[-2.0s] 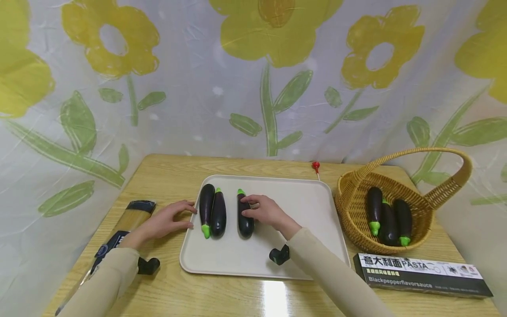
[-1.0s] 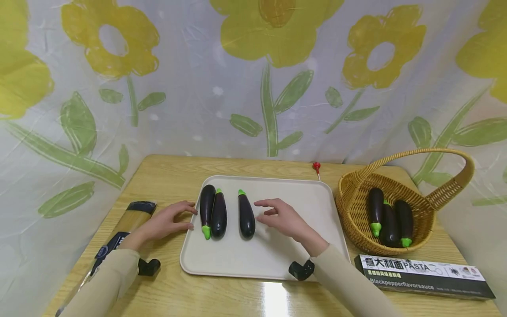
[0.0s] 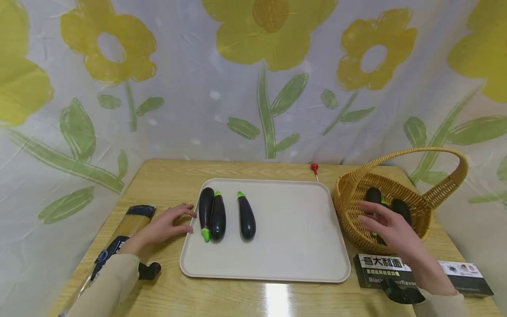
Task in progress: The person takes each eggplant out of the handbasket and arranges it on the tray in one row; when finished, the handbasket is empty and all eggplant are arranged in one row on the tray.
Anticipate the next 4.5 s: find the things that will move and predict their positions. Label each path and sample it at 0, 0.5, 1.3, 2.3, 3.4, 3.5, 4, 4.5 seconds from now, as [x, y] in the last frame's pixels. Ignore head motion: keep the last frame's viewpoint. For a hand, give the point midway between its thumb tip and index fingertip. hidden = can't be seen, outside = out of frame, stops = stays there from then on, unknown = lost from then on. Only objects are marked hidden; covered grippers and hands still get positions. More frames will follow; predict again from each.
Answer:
dark purple eggplant: [372, 196] [372, 196] [372, 196] [372, 196] [358, 209] [358, 209] [358, 209] [363, 206]
right hand: [350, 208] [375, 192] [374, 182] [368, 182] [352, 192] [350, 193] [347, 195] [353, 192]

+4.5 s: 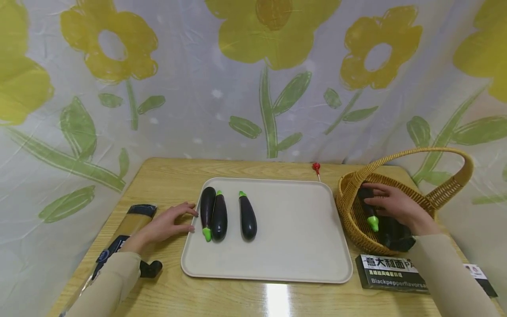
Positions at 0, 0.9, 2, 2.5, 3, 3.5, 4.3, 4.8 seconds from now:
dark purple eggplant: [247, 217] [247, 217] [247, 217] [247, 217] [245, 216] [242, 217] [236, 217] [236, 217]
dark purple eggplant: [368, 207] [374, 235] [276, 215] [262, 213] [259, 214] [255, 213] [252, 213] [251, 213]
right hand: [355, 192] [368, 221] [266, 203] [253, 202] [250, 202] [247, 202] stops

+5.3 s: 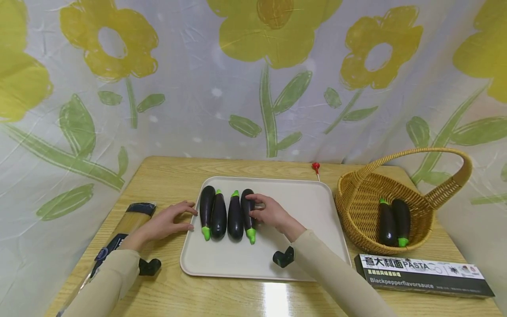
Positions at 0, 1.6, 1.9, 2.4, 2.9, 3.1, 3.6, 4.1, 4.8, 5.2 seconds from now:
dark purple eggplant: [402, 220] [402, 220] [402, 220] [402, 220] [401, 219] [401, 219] [392, 216] [387, 215] [389, 211] [391, 210]
dark purple eggplant: [386, 223] [386, 223] [386, 223] [386, 223] [386, 223] [386, 223] [379, 220] [376, 220] [370, 218] [370, 218]
right hand: [242, 204] [361, 209] [388, 189] [394, 184] [393, 192] [393, 194] [383, 196] [372, 203] [377, 198] [379, 195]

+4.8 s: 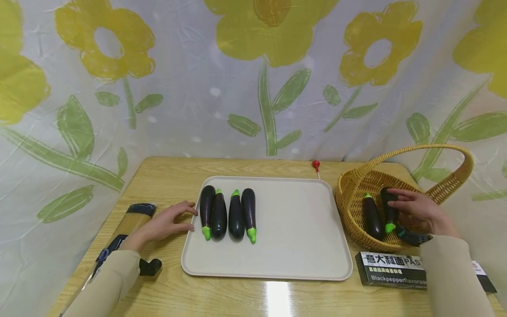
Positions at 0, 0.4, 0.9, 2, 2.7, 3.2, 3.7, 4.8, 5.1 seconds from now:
dark purple eggplant: [390, 209] [391, 208] [386, 231] [319, 220] [277, 215] [266, 214] stops
right hand: [377, 196] [379, 192] [379, 213] [311, 205] [268, 203] [257, 203] [254, 202] [266, 206] [281, 218]

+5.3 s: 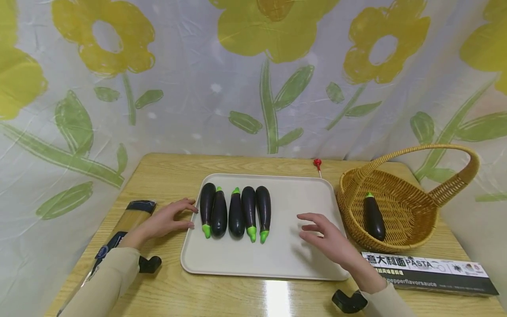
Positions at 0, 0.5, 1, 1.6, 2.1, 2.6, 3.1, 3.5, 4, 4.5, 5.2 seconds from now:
dark purple eggplant: [374, 217] [374, 217] [374, 217] [374, 217] [374, 217] [373, 218] [375, 213] [376, 212] [377, 210] [381, 209] [373, 236]
right hand: [292, 223] [323, 219] [375, 184] [383, 176] [367, 193] [360, 202] [362, 197] [360, 197] [360, 197] [366, 197] [357, 219]

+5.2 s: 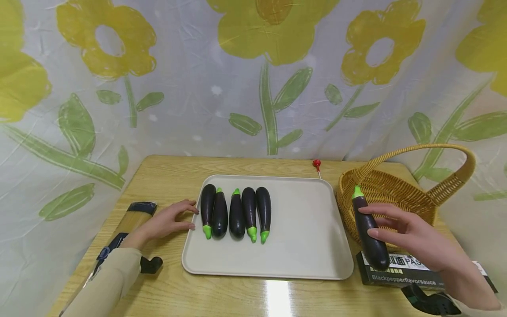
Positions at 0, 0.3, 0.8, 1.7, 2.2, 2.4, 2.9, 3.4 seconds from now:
dark purple eggplant: [369, 231] [349, 229] [306, 218] [279, 215] stops
right hand: [356, 218] [335, 218] [294, 210] [268, 206] [269, 209] stops

